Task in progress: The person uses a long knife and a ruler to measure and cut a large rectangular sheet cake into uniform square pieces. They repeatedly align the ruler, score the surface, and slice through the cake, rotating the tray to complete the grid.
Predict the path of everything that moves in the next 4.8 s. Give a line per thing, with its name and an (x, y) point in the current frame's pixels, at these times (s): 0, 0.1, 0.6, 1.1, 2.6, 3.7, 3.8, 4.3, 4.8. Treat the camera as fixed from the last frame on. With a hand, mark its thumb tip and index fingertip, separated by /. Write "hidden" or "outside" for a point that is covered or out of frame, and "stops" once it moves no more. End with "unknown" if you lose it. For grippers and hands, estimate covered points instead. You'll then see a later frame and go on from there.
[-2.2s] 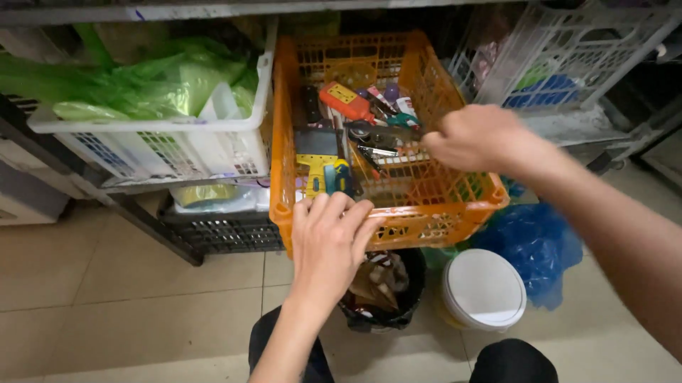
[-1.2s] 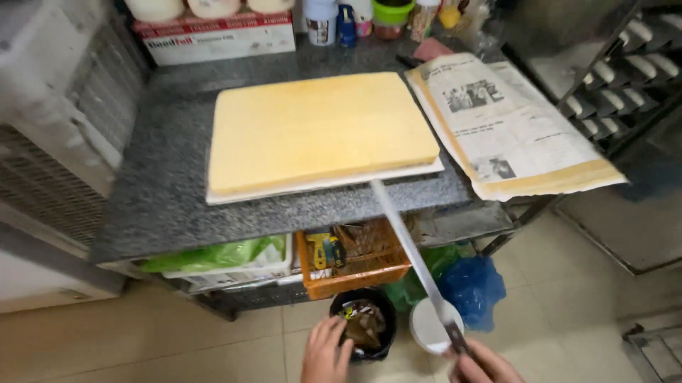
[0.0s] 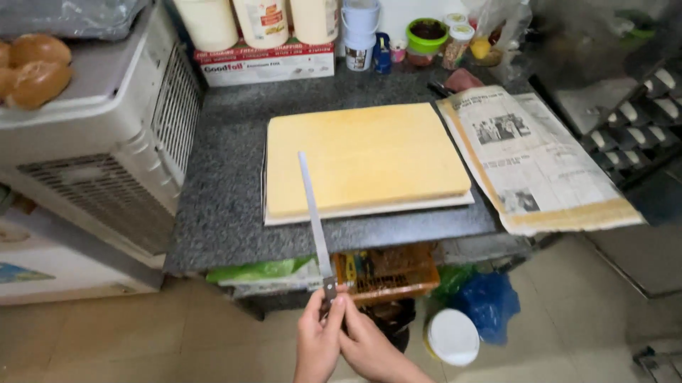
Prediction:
long knife with dark handle: (321, 243) (315, 223) (306, 170) (317, 137) (304, 143) (302, 143) (302, 143) (300, 137) (307, 130)
left hand: (339, 297)/(343, 286) (332, 274)/(337, 267) (297, 211)/(286, 209) (293, 158)/(290, 151) (263, 148)/(265, 147) (264, 142)/(267, 143) (264, 141)/(267, 143) (263, 142)/(264, 136) (279, 116)/(278, 110)
right hand: (327, 317)/(322, 298) (327, 297)/(319, 281) (376, 165)/(366, 160) (369, 128)/(365, 127) (353, 137)/(349, 143) (351, 139)/(349, 148) (350, 139)/(348, 148) (348, 133)/(342, 140) (361, 142)/(356, 146)

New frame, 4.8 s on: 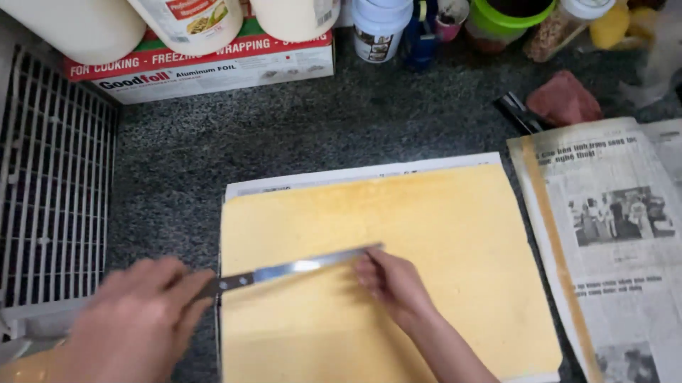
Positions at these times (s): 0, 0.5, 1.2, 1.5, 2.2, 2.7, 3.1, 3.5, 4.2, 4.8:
long knife with dark handle: (279, 271) (425, 234) (423, 228) (367, 252) (281, 238) (281, 238) (278, 237) (287, 235) (429, 232) (422, 225)
left hand: (214, 298)/(214, 274) (366, 250)/(365, 237) (360, 245)/(360, 228) (300, 273)/(301, 257) (217, 253)/(220, 241) (220, 252)/(226, 241) (220, 255)/(224, 239) (200, 258)/(208, 246) (369, 241)/(369, 228) (370, 240)/(370, 224)
right hand: (373, 247)/(366, 260) (502, 225)/(492, 233) (504, 218)/(491, 229) (461, 240)/(448, 248) (361, 231)/(355, 239) (357, 229)/(351, 237) (353, 229)/(345, 239) (360, 223)/(349, 235) (507, 224)/(496, 235) (501, 217)/(488, 227)

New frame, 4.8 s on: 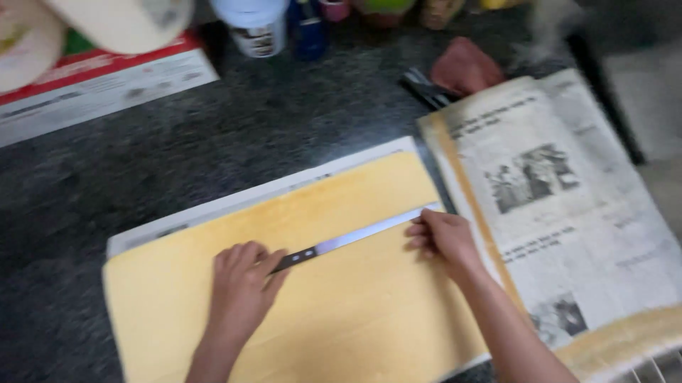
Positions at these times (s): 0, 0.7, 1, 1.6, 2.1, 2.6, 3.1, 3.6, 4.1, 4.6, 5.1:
long knife with dark handle: (345, 239) (309, 285) (249, 309) (199, 284) (197, 286) (191, 287) (193, 299) (322, 272) (358, 233) (355, 234) (356, 286)
left hand: (290, 272)/(286, 255) (238, 334)/(233, 322) (160, 369)/(161, 346) (122, 323)/(128, 311) (115, 323)/(126, 304) (126, 326)/(132, 305) (57, 381)/(75, 347) (245, 316)/(242, 297) (296, 267)/(294, 253) (296, 269)/(295, 250) (290, 340)/(285, 317)
right hand: (424, 211)/(415, 223) (400, 244)/(390, 255) (346, 268)/(339, 280) (284, 254)/(278, 264) (284, 255)/(280, 264) (272, 255)/(264, 273) (280, 252)/(272, 267) (407, 239)/(394, 249) (433, 207)/(425, 217) (430, 203)/(421, 216) (434, 236)/(431, 255)

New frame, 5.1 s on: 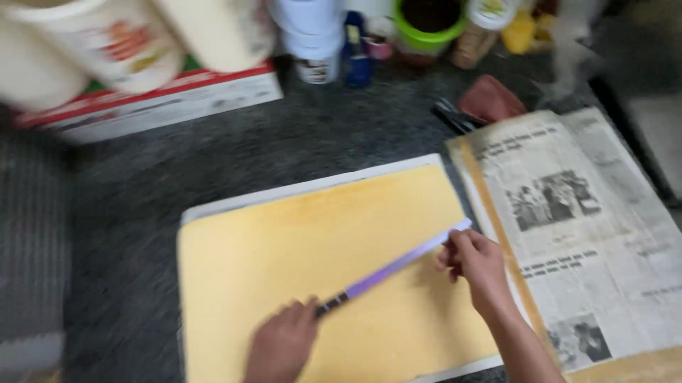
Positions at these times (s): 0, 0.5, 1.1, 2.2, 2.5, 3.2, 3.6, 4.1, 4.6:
long knife with dark handle: (378, 276) (348, 338) (337, 272) (336, 270) (334, 269) (335, 273) stops
left hand: (315, 320)/(313, 298) outside (362, 338)/(355, 342) (358, 336)/(355, 335) (359, 335)/(356, 334) (358, 338)/(357, 337) (362, 337)/(356, 334) (364, 345)/(357, 337) (362, 344)/(356, 337)
right hand: (451, 236)/(448, 252) (366, 261)/(385, 282) (350, 305)/(340, 274) stops

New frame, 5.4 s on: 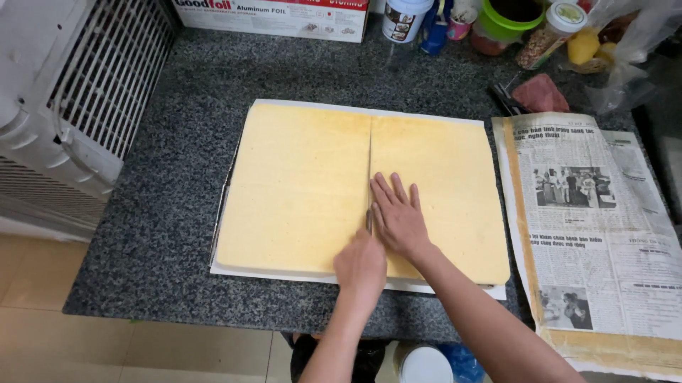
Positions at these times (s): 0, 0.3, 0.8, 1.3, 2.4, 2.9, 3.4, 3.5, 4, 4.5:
long knife with dark handle: (370, 187) (370, 186) (368, 210) (369, 221) (361, 300) (318, 287) (274, 274) (272, 248) (237, 173) (224, 134)
left hand: (371, 242)/(371, 240) (375, 243)/(370, 240) (377, 266)/(369, 263) (373, 276)/(365, 274) (366, 374)/(355, 379) unknown
right hand: (373, 206)/(370, 181) (374, 209)/(371, 184) (374, 215)/(371, 191) (372, 219)/(373, 192) (369, 221)/(373, 194) (376, 217)/(380, 191) (404, 199)/(397, 212) (385, 209)/(395, 175) (325, 156)/(310, 157) (292, 139)/(271, 150)

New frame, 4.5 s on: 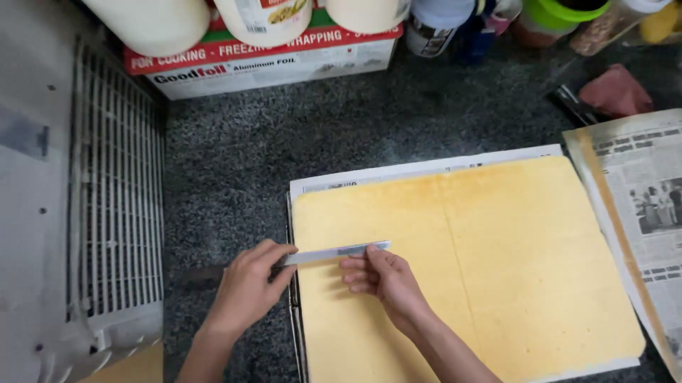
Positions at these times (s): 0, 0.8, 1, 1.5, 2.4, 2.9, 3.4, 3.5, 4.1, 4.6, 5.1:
long knife with dark handle: (288, 260) (277, 249) (277, 250) (278, 247) (301, 269) (357, 244) (321, 251) (304, 251) (278, 237) (271, 240) (281, 250)
left hand: (295, 267)/(297, 249) (288, 253)/(291, 246) (287, 254)/(294, 241) (291, 250)/(296, 242) (330, 267)/(334, 256) (374, 248)/(376, 235) (330, 254)/(334, 241) (314, 255)/(316, 241) (293, 241)/(296, 230) (290, 243)/(290, 238) (312, 241)/(309, 249)
right hand: (370, 246)/(346, 261) (341, 276)/(345, 243) (342, 277)/(346, 243) (341, 276)/(345, 242) (386, 300)/(390, 261) (415, 274)/(424, 242) (385, 276)/(390, 242) (369, 276)/(373, 241) (340, 274)/(347, 238) (340, 272)/(349, 239) (369, 290)/(374, 249)

